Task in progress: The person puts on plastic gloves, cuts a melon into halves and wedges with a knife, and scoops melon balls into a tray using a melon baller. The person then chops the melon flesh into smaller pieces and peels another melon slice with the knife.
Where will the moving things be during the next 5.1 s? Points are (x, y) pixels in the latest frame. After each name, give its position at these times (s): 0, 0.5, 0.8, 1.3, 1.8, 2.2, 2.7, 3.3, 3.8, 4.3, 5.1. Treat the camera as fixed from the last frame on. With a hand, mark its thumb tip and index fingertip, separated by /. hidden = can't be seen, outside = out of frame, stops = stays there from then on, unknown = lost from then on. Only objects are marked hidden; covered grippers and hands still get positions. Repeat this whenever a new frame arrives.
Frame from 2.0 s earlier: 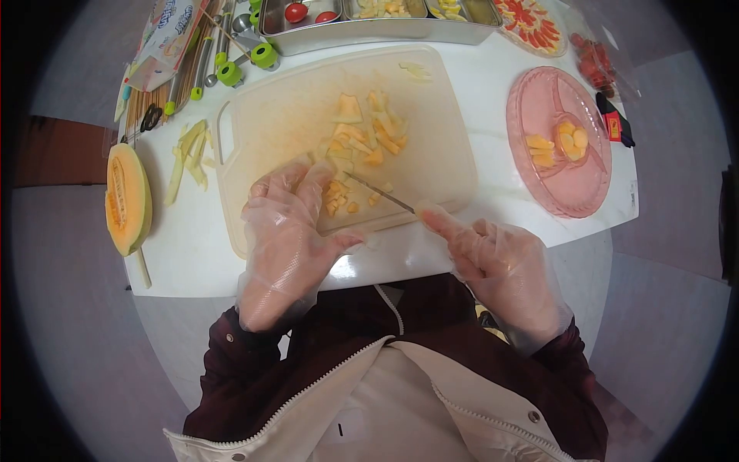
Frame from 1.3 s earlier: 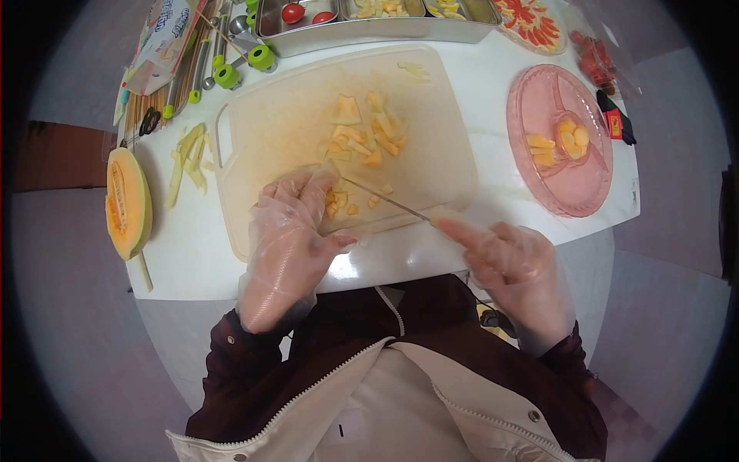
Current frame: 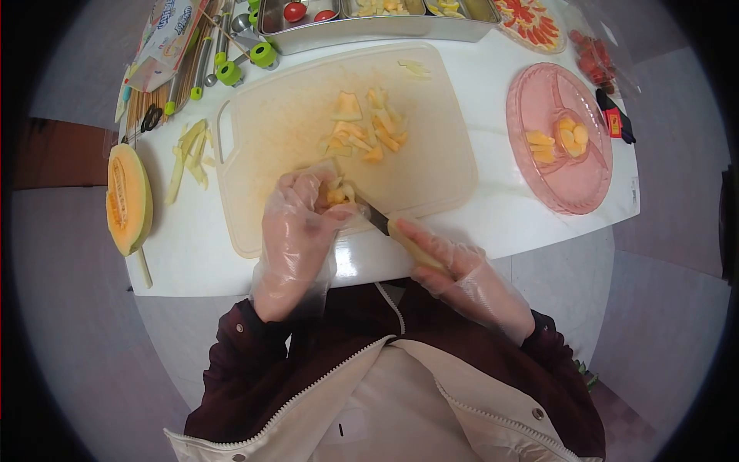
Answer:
knife with cream handle: (390, 228) (366, 193) (413, 20) (432, 7) (488, 99) (432, 229) (475, 178) (484, 170) (480, 171) (485, 170) (488, 171)
bunch of diced melon: (339, 195) (304, 145) outside (388, 5) stops
left hand: (345, 212)/(328, 178) (312, 166)/(289, 133) outside (384, 6)/outside (366, 22)/outside (305, 212)/(305, 166) (334, 211)/(331, 197) (321, 207)/(323, 200) (344, 224)/(343, 202) (348, 218)/(355, 215) outside
right hand: (419, 273)/(402, 218) (408, 258)/(379, 189) (439, 68)/(429, 13) (453, 39)/(447, 4) (519, 156)/(507, 93) (477, 269)/(452, 223) (496, 234)/(487, 180) (497, 222)/(497, 170) (494, 224)/(493, 172) (500, 221)/(496, 170) (500, 226)/(501, 172)

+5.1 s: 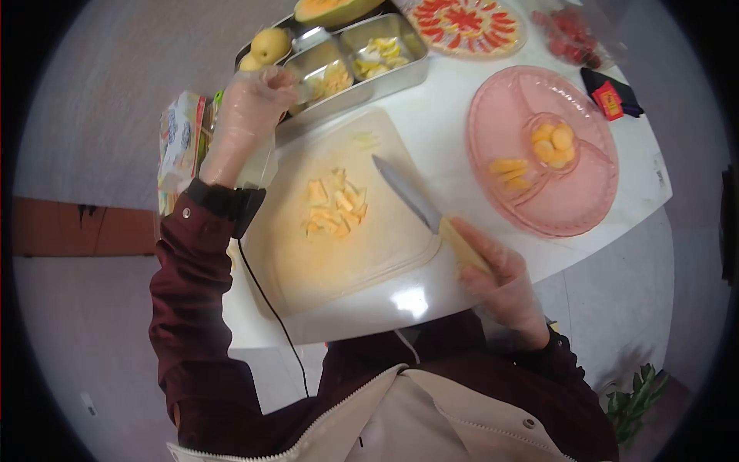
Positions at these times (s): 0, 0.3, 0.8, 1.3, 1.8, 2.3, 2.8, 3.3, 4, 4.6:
knife with cream handle: (440, 225) (435, 226) (435, 225) (433, 225) (433, 225) (428, 234) (340, 282) (347, 273) (348, 280) (341, 287)
flat melon chunk: (316, 192) (316, 192) (316, 189) (316, 189) (306, 199) (285, 268) (282, 269) (295, 276) stops
left hand: (291, 98)/(290, 91) (297, 180)/(298, 155) (301, 208)/(309, 180) (304, 206)/(316, 178) (298, 212)/(291, 192) (278, 268)/(278, 271) (297, 307)/(281, 279) (304, 301)/(288, 279) stops
right hand: (464, 276)/(454, 223) (459, 271)/(452, 217) (458, 278)/(448, 224) (460, 276)/(447, 225) (458, 277)/(447, 223) (445, 278)/(444, 223) (377, 312)/(346, 275) (378, 303)/(348, 265) (390, 311)/(347, 282) (378, 311)/(335, 286)

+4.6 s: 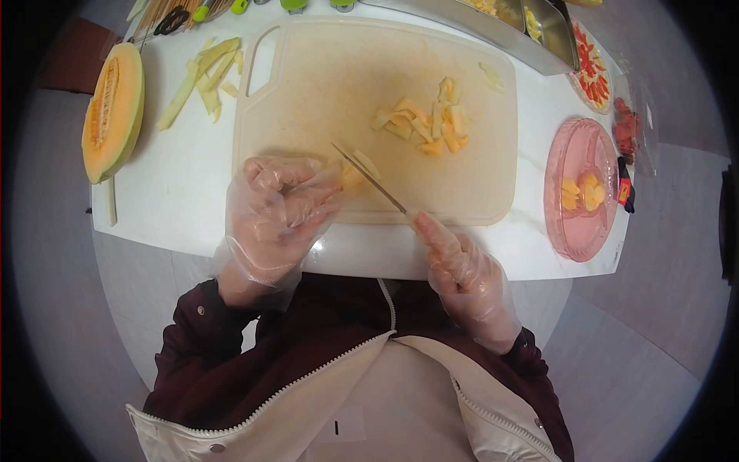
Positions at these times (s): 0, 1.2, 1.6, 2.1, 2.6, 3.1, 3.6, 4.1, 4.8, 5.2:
knife with cream handle: (408, 215) (414, 223) (470, 232) (458, 220) (406, 211) (404, 216) (397, 217) (436, 232) (444, 227) (428, 235)
flat melon chunk: (356, 173) (353, 177) (367, 183) (359, 170) (354, 172) (352, 173) (354, 173) (362, 172) (349, 169) (357, 173)
left hand: (325, 210)/(335, 182) (278, 194)/(285, 173) (341, 191)/(393, 154) (364, 190)/(350, 149) (324, 200)/(326, 160) (321, 204)/(324, 172) (317, 208)/(320, 177) (341, 206)/(337, 145) (337, 204)/(348, 144) (352, 206)/(353, 158)
right hand: (434, 259)/(420, 215) (435, 270)/(418, 223) (474, 275)/(480, 229) (467, 265)/(474, 216) (431, 268)/(424, 210) (431, 266)/(418, 217) (429, 265)/(411, 223) (453, 273)/(448, 222) (461, 273)/(452, 223) (451, 278)/(437, 230)

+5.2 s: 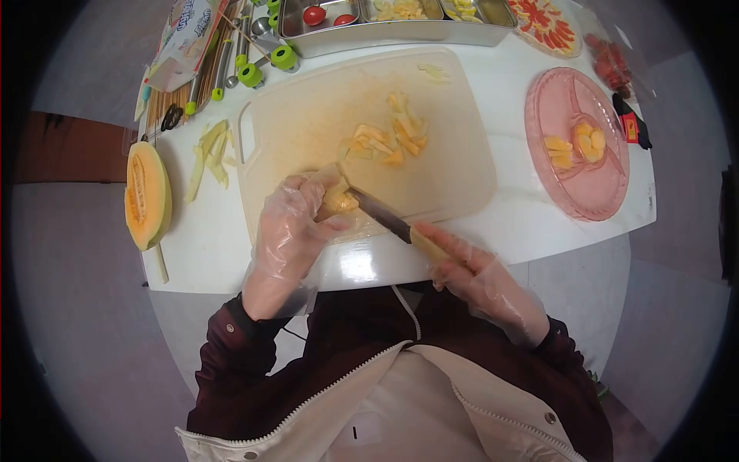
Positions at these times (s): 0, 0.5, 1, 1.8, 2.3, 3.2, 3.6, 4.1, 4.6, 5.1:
knife with cream handle: (411, 234) (392, 232) (460, 17) (495, 29) (420, 224) (440, 142) (452, 161) (441, 158) (438, 158) (390, 174)
melon half with seeds: (148, 195) (148, 195) (148, 195) (148, 195) (148, 195) (148, 195) (148, 195) (151, 190) (160, 195) (174, 218)
flat melon chunk: (339, 199) (332, 195) outside (406, 10) stops
pile of melon strips: (387, 135) (387, 135) (387, 135) (387, 135) (387, 135) (412, 100) (409, 100) (402, 110) stops
left hand: (341, 227)/(329, 187) (328, 207)/(321, 185) outside outside (311, 71)/(323, 46) (249, 200)/(233, 168) (183, 233)/(169, 240) (131, 186)/(140, 187) (136, 208)/(140, 201) (154, 235)/(136, 232)
right hand: (441, 270)/(422, 228) (423, 269)/(405, 222) (486, 57)/(467, 14) (521, 76)/(497, 35) (462, 266)/(435, 220) (466, 181)/(456, 139) (470, 198)/(462, 159) (463, 195)/(461, 151) (463, 195)/(455, 155) (410, 224)/(410, 176)

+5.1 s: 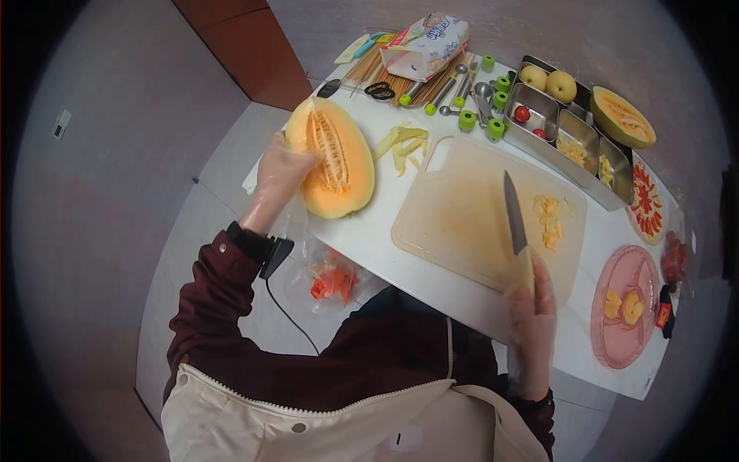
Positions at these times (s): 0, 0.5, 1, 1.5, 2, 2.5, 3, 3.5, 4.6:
knife with cream handle: (522, 252) (430, 255) (420, 266) (416, 265) (414, 271) (417, 272) (416, 269) (412, 263) (387, 232)
melon half with seeds: (330, 158) (342, 197) stops
left hand: (318, 154)/(295, 137) (327, 189)/(298, 177) (328, 195)/(300, 172) (327, 199)/(291, 177) (327, 198)/(291, 178) (329, 196)/(297, 176) (330, 196)/(299, 176) (331, 194)/(303, 175) (321, 190)/(297, 169)
right hand: (517, 289)/(529, 261) (445, 298)/(449, 249) (438, 305)/(428, 253) (453, 311)/(420, 264) (453, 314)/(416, 271) (457, 319)/(426, 278) (454, 318)/(422, 275) (444, 310)/(419, 267) (413, 269)/(399, 228)

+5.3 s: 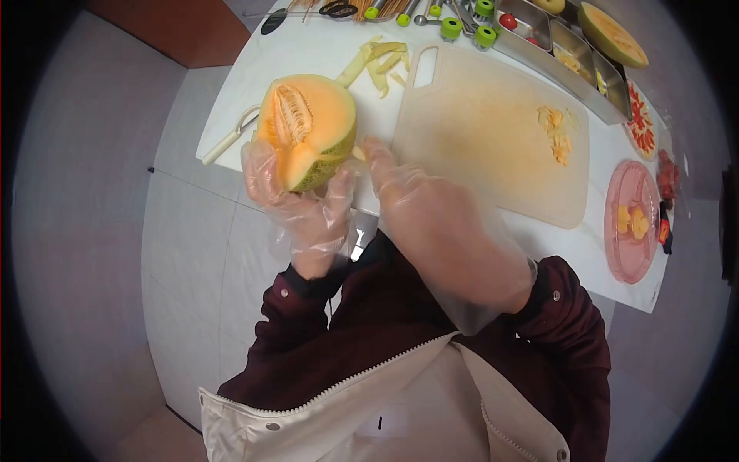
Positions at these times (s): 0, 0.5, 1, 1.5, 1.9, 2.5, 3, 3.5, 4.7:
knife with cream handle: (357, 151) (358, 149) (330, 74) (318, 93) (320, 93) (346, 111) (362, 116) (367, 114) (351, 83)
melon half with seeds: (305, 131) (305, 124) (284, 62) (272, 77) (270, 70) (291, 79) (304, 78) stops
left hand: (356, 173)/(271, 154) (325, 155)/(251, 138) (288, 69)/(232, 35) (304, 77)/(223, 75) (284, 65)/(212, 57) (278, 110)/(253, 87) (285, 114)/(282, 92) (313, 122)/(267, 93) (310, 131)/(270, 73)
right hand: (404, 206)/(380, 148) (409, 212)/(384, 143) (389, 130)/(373, 96) (380, 161)/(370, 109) (383, 166)/(370, 97) (393, 170)/(375, 112) (402, 171)/(377, 122) (394, 149)/(375, 120) (369, 108)/(371, 98)

